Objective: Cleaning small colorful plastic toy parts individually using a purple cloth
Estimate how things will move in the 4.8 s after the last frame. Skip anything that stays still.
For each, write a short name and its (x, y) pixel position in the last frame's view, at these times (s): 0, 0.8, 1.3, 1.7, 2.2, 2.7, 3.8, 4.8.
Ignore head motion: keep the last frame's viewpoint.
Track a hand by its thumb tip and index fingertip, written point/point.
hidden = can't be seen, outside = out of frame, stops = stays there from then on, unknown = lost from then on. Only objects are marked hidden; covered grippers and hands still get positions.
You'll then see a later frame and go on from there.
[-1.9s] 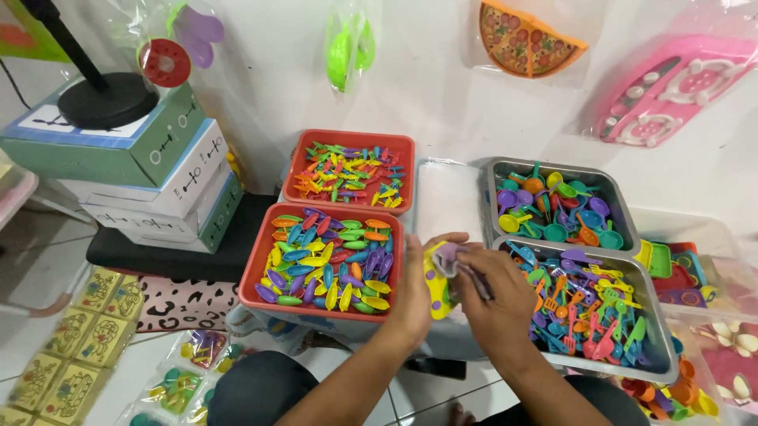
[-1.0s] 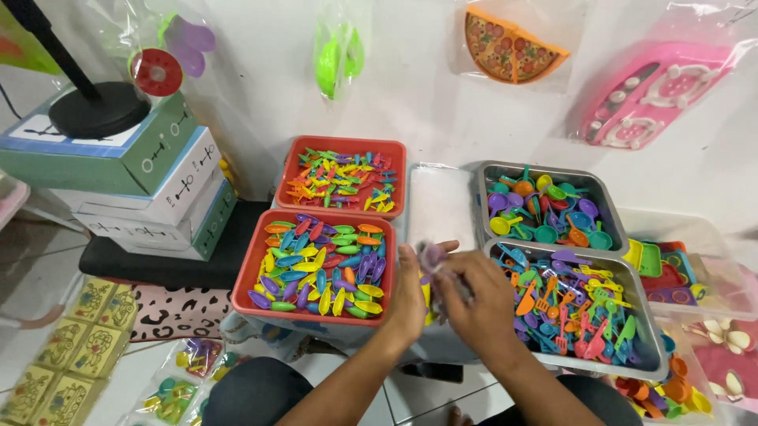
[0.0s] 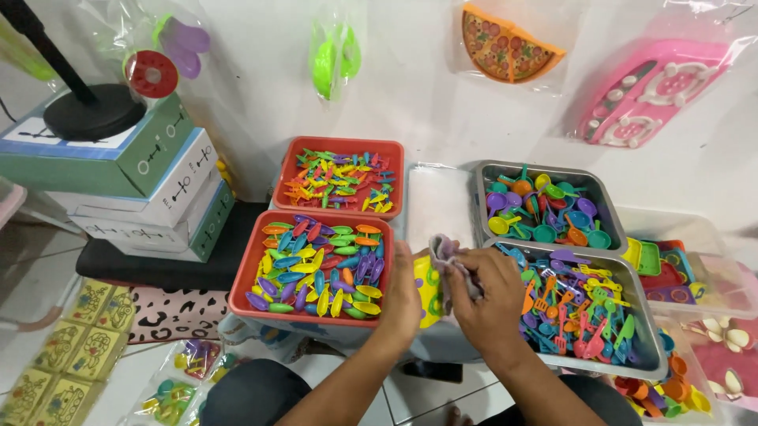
purple cloth: (448, 256) (417, 291) (422, 278) (498, 239) (520, 254) (463, 275) (455, 263) (394, 258)
yellow toy stove: (426, 290) (392, 262) (404, 279) (415, 265) (442, 229) (421, 238) stops
left hand: (389, 246)/(445, 246) (327, 233)/(396, 221) (363, 233)/(423, 235) (430, 247)/(420, 226) (447, 247)/(448, 203) (467, 265)/(446, 247) (465, 273)/(452, 250) (401, 274)/(397, 255)
right hand: (446, 275)/(450, 266) (413, 318)/(416, 310) (432, 290)/(432, 279) (525, 228)/(515, 231) (526, 246)/(531, 233) (470, 283)/(470, 246) (484, 252)/(461, 255) (624, 286)/(620, 320)

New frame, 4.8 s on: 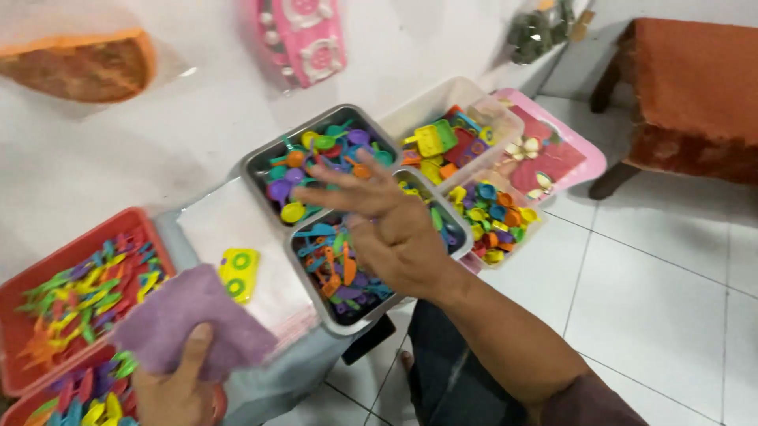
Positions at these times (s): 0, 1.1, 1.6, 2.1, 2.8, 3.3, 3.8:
purple cloth: (193, 325) hidden (231, 302) (202, 298) (219, 302) (232, 291) (243, 329)
yellow toy cup: hidden (495, 206) (210, 287) (223, 309) (227, 281) (257, 283) hidden
right hand: (351, 242)/(363, 277) (491, 220)/(493, 217) (226, 325)/(200, 292) (232, 332)/(211, 298) (234, 301)/(210, 268) (263, 303)/(254, 263) (275, 331)/(246, 268)

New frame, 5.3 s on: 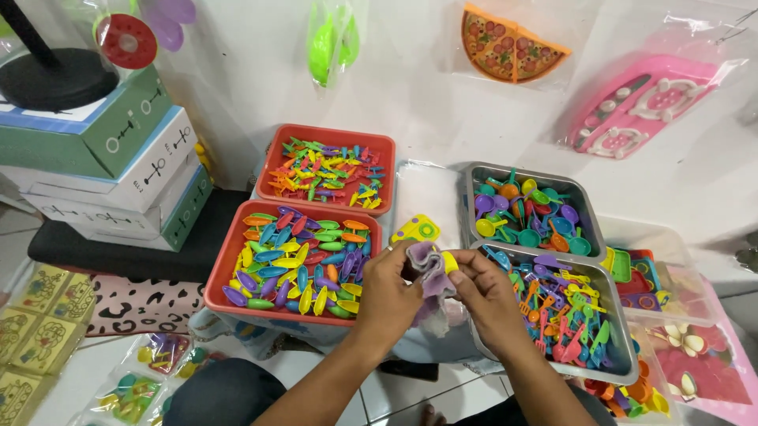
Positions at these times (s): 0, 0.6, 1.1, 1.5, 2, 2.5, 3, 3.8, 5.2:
purple cloth: (429, 277) (444, 287) (426, 273) (434, 264) (438, 274) (426, 266) (449, 276) (429, 258) (445, 276)
yellow toy cup: (449, 262) (460, 291) (444, 261) (451, 265) (451, 261) (441, 267) (449, 260) (462, 249) (466, 260)
left hand: (434, 278)/(431, 250) (439, 284)/(447, 263) (432, 278)/(439, 246) (430, 271)/(432, 253) (434, 279)/(441, 249) (418, 284)/(436, 247) (431, 264)/(448, 244) (431, 260)/(431, 239) (443, 260)/(446, 285)
right hand: (454, 277)/(443, 261) (459, 271)/(449, 278) (448, 287)/(450, 257) (450, 286)/(450, 252) (455, 273)/(446, 281) (442, 285)/(449, 254) (459, 273)/(454, 259) (459, 269)/(467, 240) (466, 255)/(468, 246)

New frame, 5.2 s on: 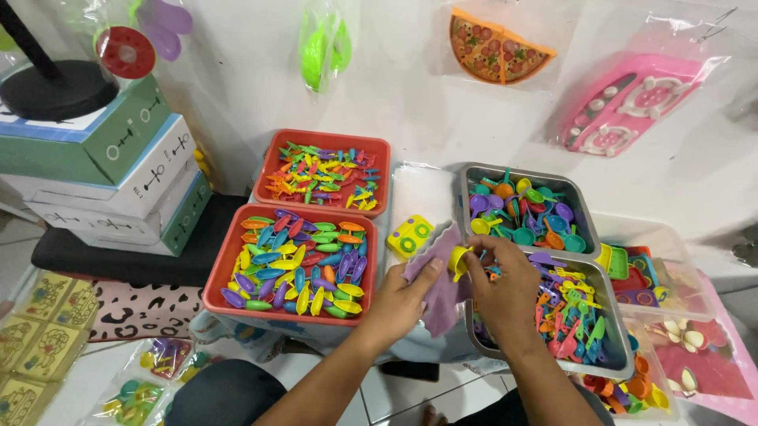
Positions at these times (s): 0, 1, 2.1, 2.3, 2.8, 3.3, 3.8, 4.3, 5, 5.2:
purple cloth: (438, 277) (362, 215) (381, 230) (410, 250) (407, 252) (422, 256) (441, 253) (432, 277) (440, 278) (428, 253)
yellow toy cup: (458, 260) (428, 267) stops
purple toy pan: hidden hidden hidden (506, 227) (438, 253) (444, 245) (456, 243) hidden hidden hidden
left hand: (436, 261)/(440, 285) (367, 205)/(348, 198) (377, 223)/(381, 223) (394, 236)/(401, 234) (424, 259)/(412, 256) (419, 255)/(423, 268) (433, 269)/(446, 260) (433, 267)/(430, 235) (427, 264)/(432, 260) (418, 258)/(423, 239)
right hand: (459, 256)/(461, 246) (457, 258)/(461, 245) (545, 213)/(546, 218) (510, 237)/(517, 232) (433, 282)/(449, 232) (447, 260)/(447, 232) (461, 250)/(467, 248) (451, 260)/(446, 250) (453, 279)/(439, 271) (446, 276)/(438, 262)

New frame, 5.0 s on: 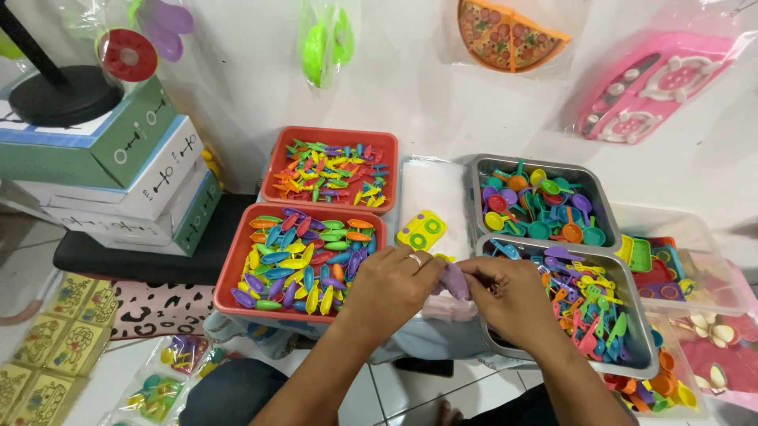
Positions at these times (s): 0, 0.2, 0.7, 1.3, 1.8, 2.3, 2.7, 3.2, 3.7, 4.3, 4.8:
purple cloth: (454, 282) (441, 258) (434, 256) (431, 245) (444, 254) (443, 254) (433, 255) (445, 263) (444, 256) (427, 240) (455, 254)
left hand: (440, 267)/(445, 263) (431, 262)/(435, 242) (424, 258)/(438, 251) (420, 248)/(432, 241) (429, 255)/(438, 242) (431, 258)/(440, 246) (427, 253)/(440, 251) (422, 263)/(432, 237) (425, 261)/(435, 245) (430, 253)/(439, 246) (448, 274)/(454, 267)
right hand: (468, 282)/(453, 273) (461, 279)/(451, 265) (456, 283)/(449, 254) (457, 262)/(443, 251) (463, 267)/(453, 267) (462, 278)/(451, 257) (455, 286)/(446, 256) (464, 278)/(462, 277) (461, 282)/(456, 280) (449, 283)/(444, 268) (465, 257)/(462, 246)

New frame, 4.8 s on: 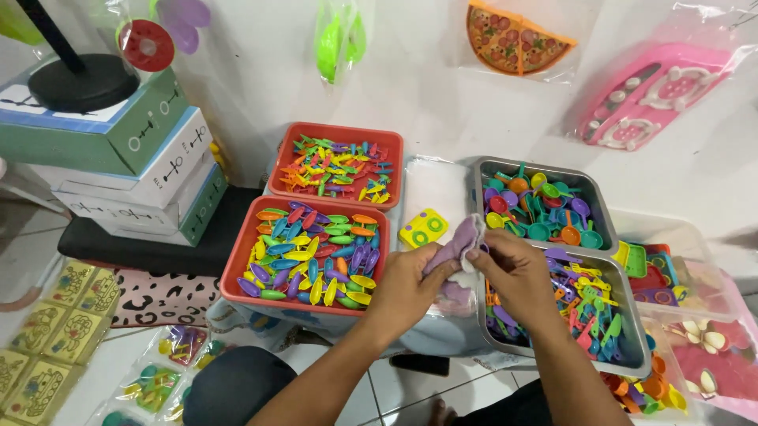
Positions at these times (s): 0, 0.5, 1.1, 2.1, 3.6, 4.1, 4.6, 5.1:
purple cloth: (459, 251) (401, 215) (381, 225) (415, 234) (447, 281) (448, 271) (454, 278) (457, 278)
purple toy pan: hidden (481, 235) (457, 237) stops
bunch of orange toy utensils: hidden hidden hidden (508, 280) (471, 270) (469, 271) (479, 296) (483, 294)
left hand: (452, 270)/(458, 263) (395, 209)/(399, 216) (376, 201)/(391, 209) (428, 225)/(423, 223) (462, 266)/(449, 283) (429, 241)/(434, 258) (456, 281)/(453, 273) (466, 277)/(450, 283)
right hand: (468, 255)/(466, 244) (492, 227)/(491, 216) (552, 239)/(551, 230) (520, 279)/(517, 267) (482, 250)/(482, 236) (475, 247)/(476, 236) (477, 259)/(473, 248) (488, 264)/(472, 244)

